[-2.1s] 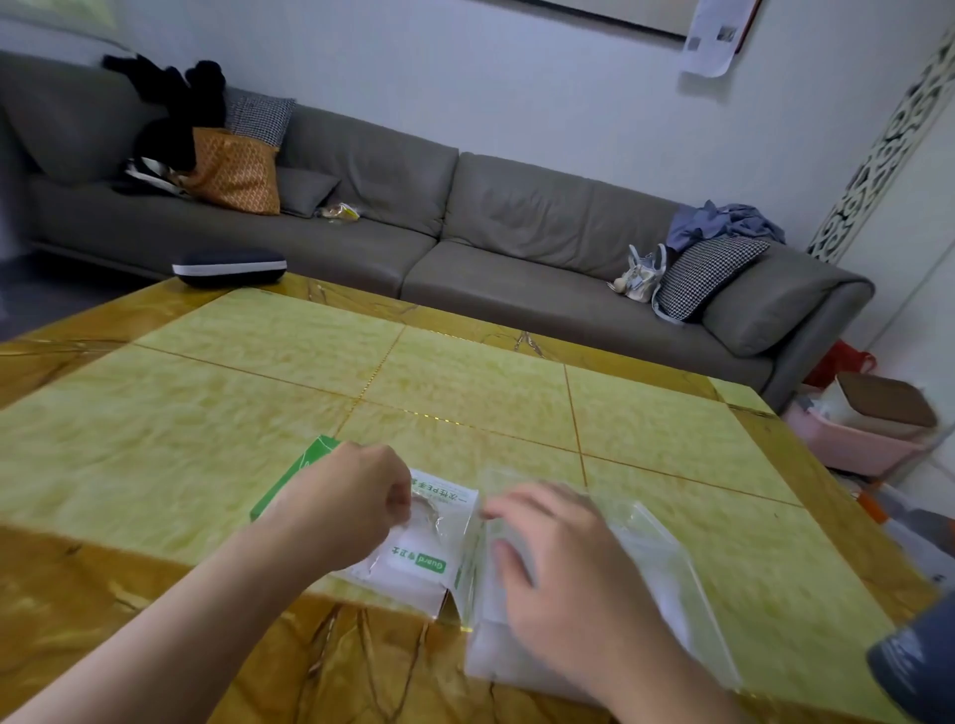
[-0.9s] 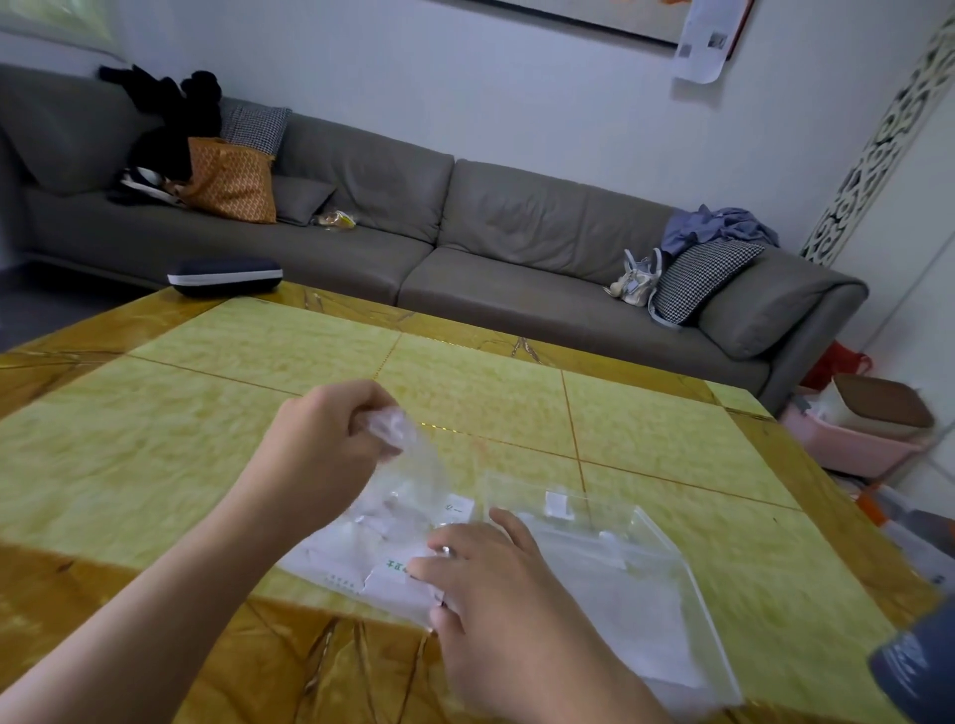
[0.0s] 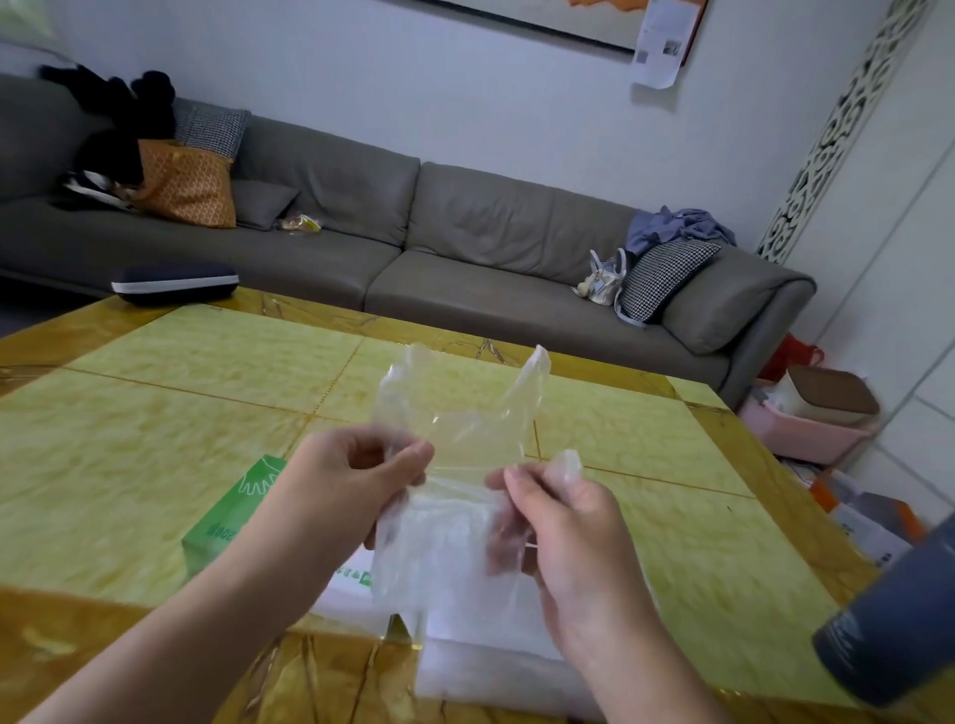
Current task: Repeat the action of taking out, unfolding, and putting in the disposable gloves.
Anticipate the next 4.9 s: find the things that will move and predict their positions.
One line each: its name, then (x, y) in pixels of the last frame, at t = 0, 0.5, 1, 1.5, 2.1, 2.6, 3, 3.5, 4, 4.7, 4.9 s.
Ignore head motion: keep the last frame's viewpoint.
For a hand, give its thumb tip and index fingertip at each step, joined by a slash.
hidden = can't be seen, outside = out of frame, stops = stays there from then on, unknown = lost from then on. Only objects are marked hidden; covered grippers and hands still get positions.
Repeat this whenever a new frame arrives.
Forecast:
clear disposable plastic glove: (455, 500) (489, 516) (476, 522) (482, 501) (547, 546) (561, 575) (562, 586) (570, 597) (536, 622) stops
left hand: (430, 448)/(427, 481) (450, 508)/(451, 487) (418, 448)/(444, 435) (400, 445)/(411, 430) (516, 467)/(546, 459) (506, 562)/(525, 555) (484, 570)/(509, 566) (518, 649)/(508, 592) (524, 636)/(519, 613) (500, 629)/(511, 586) (491, 619)/(506, 586)
right hand: (515, 476)/(496, 491) (541, 459)/(529, 471) (518, 521)/(503, 504) (538, 499)/(530, 489) (603, 533)/(602, 552) (608, 551)/(631, 577) (612, 562)/(622, 583) (628, 567)/(630, 577) (544, 615)/(548, 613) (528, 676)/(537, 630) (534, 660)/(540, 649)

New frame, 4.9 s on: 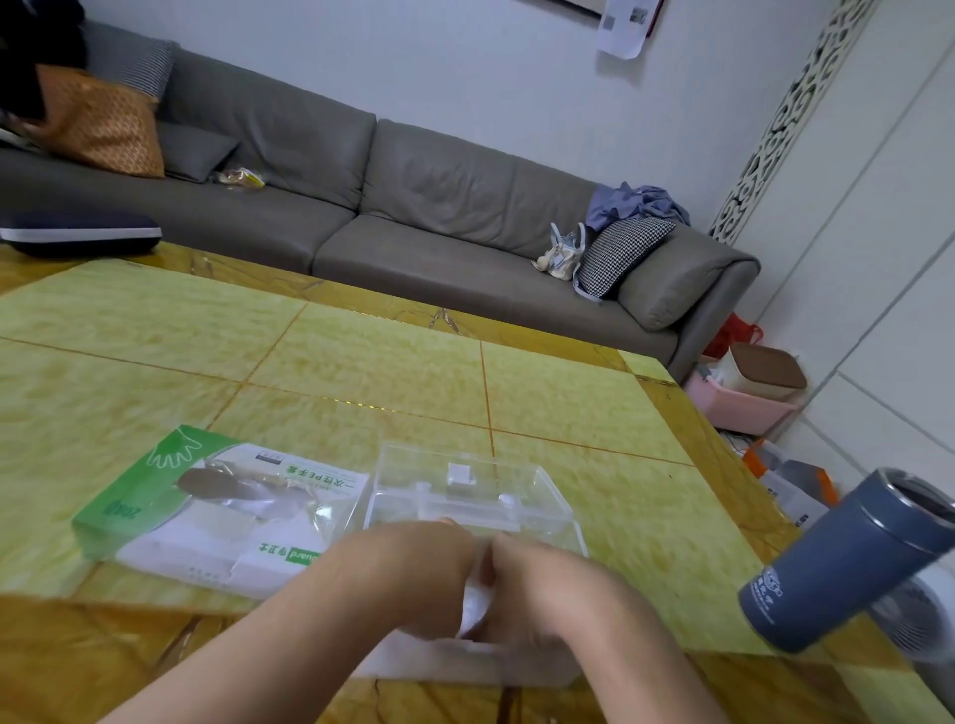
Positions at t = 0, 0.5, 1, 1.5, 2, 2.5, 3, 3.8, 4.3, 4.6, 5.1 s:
clear disposable plastic glove: (476, 597) (484, 574) (487, 584) hidden hidden hidden hidden hidden hidden hidden hidden
clear disposable plastic glove: hidden hidden hidden hidden hidden (273, 457) (332, 406) (446, 476) (465, 470) (492, 516) (504, 549)
left hand: (429, 592)/(448, 557) (437, 553)/(448, 549) (425, 588)/(416, 515) (432, 512)/(434, 521) (259, 493)/(247, 507) (254, 403)/(261, 415) (265, 359)/(300, 376) (358, 485)/(385, 457) (367, 441)/(365, 378) (454, 480)/(485, 478) (482, 590)/(481, 521)
right hand: (472, 631)/(478, 620) (516, 568)/(505, 553) (485, 609)/(517, 539) (508, 551)/(514, 569) (318, 557)/(281, 511) (289, 579)/(259, 555) (371, 488)/(393, 452) (494, 431)/(495, 452) (547, 472)/(547, 460) (535, 487)/(532, 486) (552, 507)/(560, 515)

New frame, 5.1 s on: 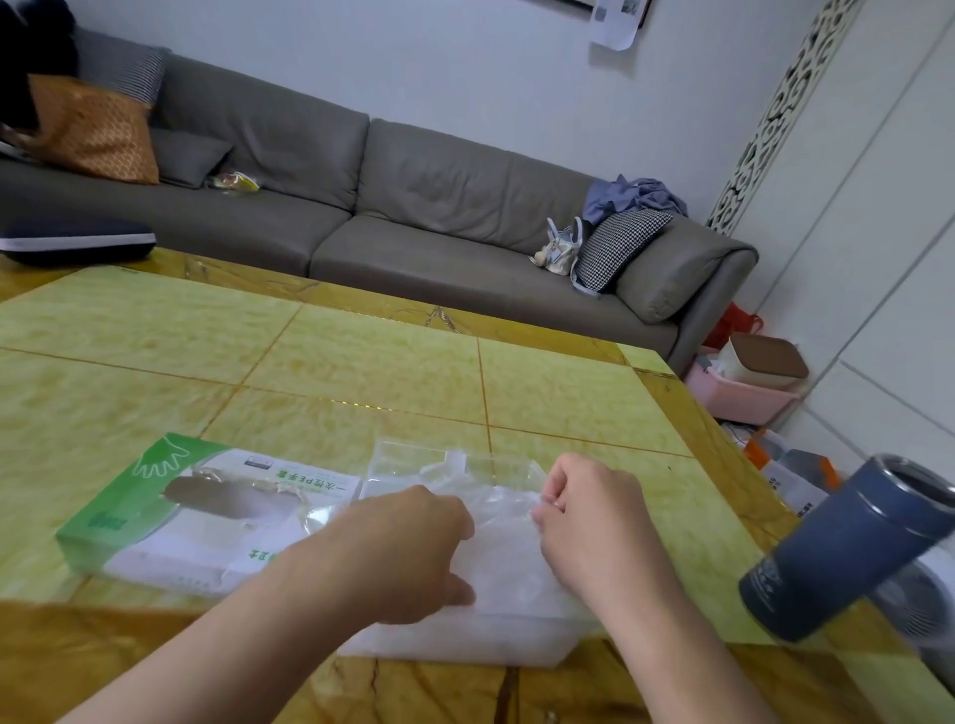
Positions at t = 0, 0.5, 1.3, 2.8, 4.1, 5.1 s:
clear disposable plastic glove: (500, 545) (468, 567) (473, 578) (483, 560) hidden hidden
clear disposable plastic glove: hidden hidden hidden hidden (299, 513) (258, 415)
left hand: (478, 586)/(477, 518) (464, 598)/(478, 550) (414, 582)/(442, 522) (449, 558)/(436, 562) (281, 505)/(251, 527) (221, 353)/(242, 384)
right hand: (548, 501)/(555, 510) (474, 554)/(476, 561) (494, 601)/(517, 578) (514, 570)/(507, 574) (297, 574)/(285, 545) (267, 612)/(260, 561)

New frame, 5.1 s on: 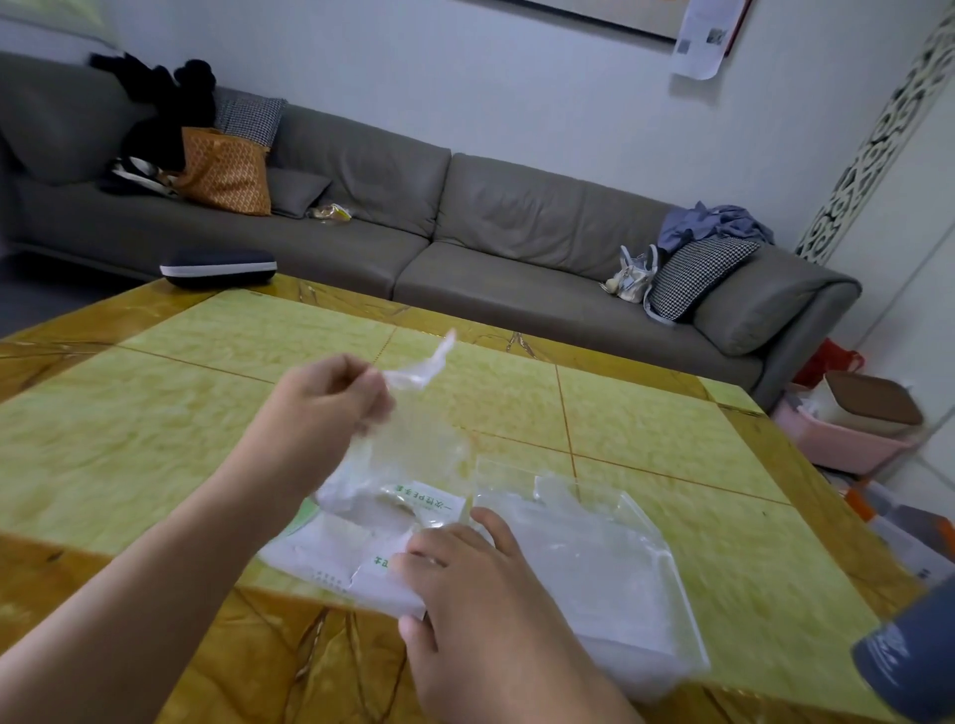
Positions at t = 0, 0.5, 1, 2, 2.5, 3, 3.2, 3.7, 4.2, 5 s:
clear disposable plastic glove: (395, 433) (458, 449) (533, 468) (595, 559) (600, 583) (578, 585) (583, 586) (588, 588) (571, 586) (560, 589)
right hand: (401, 610)/(389, 563) (454, 503)/(501, 462) (586, 466)/(605, 450) (629, 537)/(647, 541) (662, 543)/(669, 562) (610, 558)/(598, 562) (613, 595)/(619, 591) (585, 597)/(581, 593) (597, 608)/(577, 564) (597, 597)/(583, 558)

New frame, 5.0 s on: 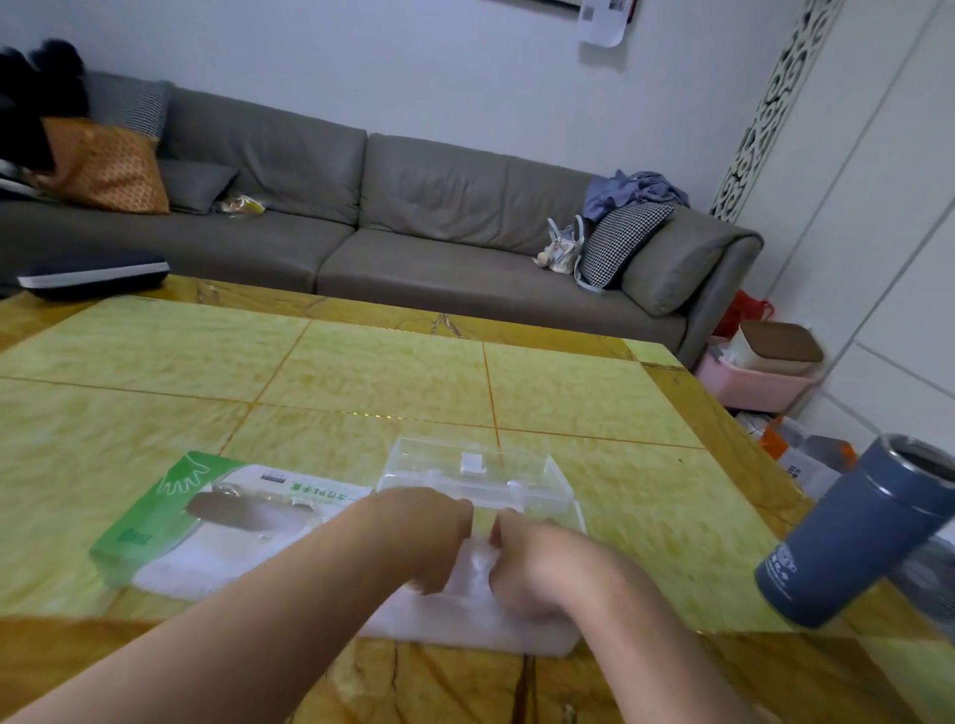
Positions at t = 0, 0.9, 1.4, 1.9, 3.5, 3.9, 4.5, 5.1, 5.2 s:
clear disposable plastic glove: hidden hidden hidden hidden (284, 415) (378, 421) (435, 441) (498, 506) (498, 521)
left hand: (421, 564)/(455, 520) (466, 545)/(448, 541) (424, 518)/(464, 507) (250, 524)/(306, 525) (239, 397)/(279, 379) (254, 389)/(339, 413) (354, 465)/(377, 435) (447, 498)/(490, 493) (421, 520)/(471, 505)
right hand: (509, 565)/(500, 530) (512, 566)/(504, 521) (522, 544)/(498, 541) (484, 485)/(474, 496) (364, 481)/(362, 467) (418, 453)/(440, 474) (495, 448)/(490, 456) (545, 494)/(551, 515) (544, 485)/(557, 505)

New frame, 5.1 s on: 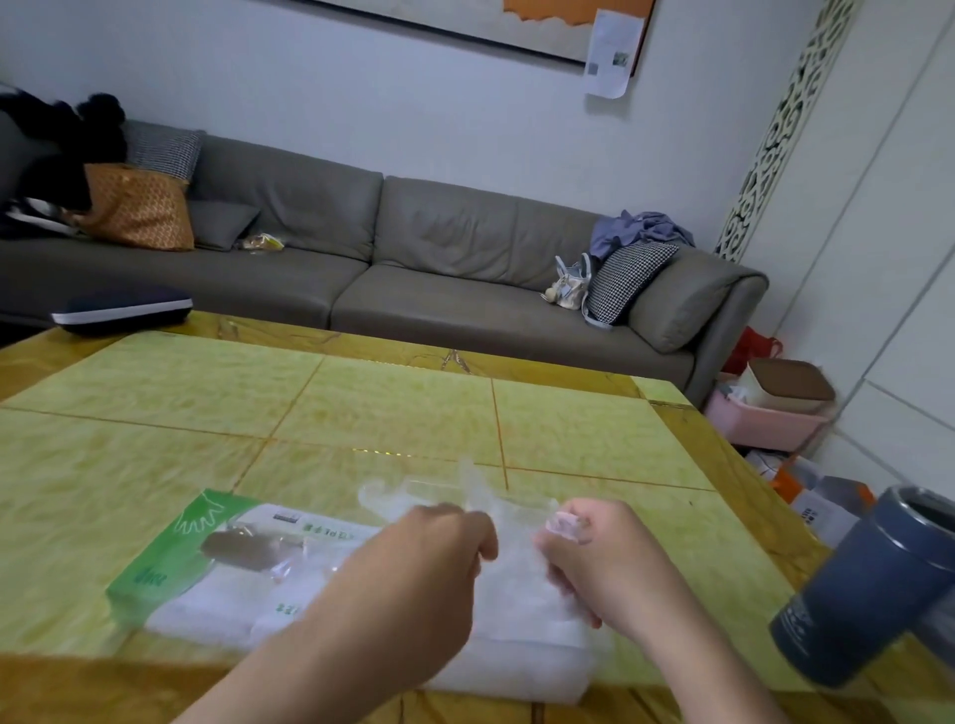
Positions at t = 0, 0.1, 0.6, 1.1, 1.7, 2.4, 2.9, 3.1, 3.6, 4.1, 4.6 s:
clear disposable plastic glove: (507, 552) (507, 567) (517, 587) (485, 594) (484, 592) (498, 596) (498, 590) (495, 593) (491, 598) hidden hidden
left hand: (457, 543)/(499, 539) (431, 565)/(480, 550) (487, 627)/(481, 559) (486, 619)/(480, 570) (469, 602)/(482, 572) (462, 579)/(444, 558) (460, 578)/(480, 556) (470, 602)/(485, 561) (453, 606)/(453, 550) (425, 512)/(449, 508) (258, 570)/(253, 604)
right hand: (554, 540)/(560, 562) (553, 531)/(566, 552) (565, 554)/(582, 556) (516, 591)/(481, 567) (486, 609)/(466, 580) (520, 611)/(536, 547) (507, 604)/(535, 554) (502, 610)/(529, 556) (514, 617)/(529, 562) (517, 557)/(514, 568) (323, 641)/(298, 613)

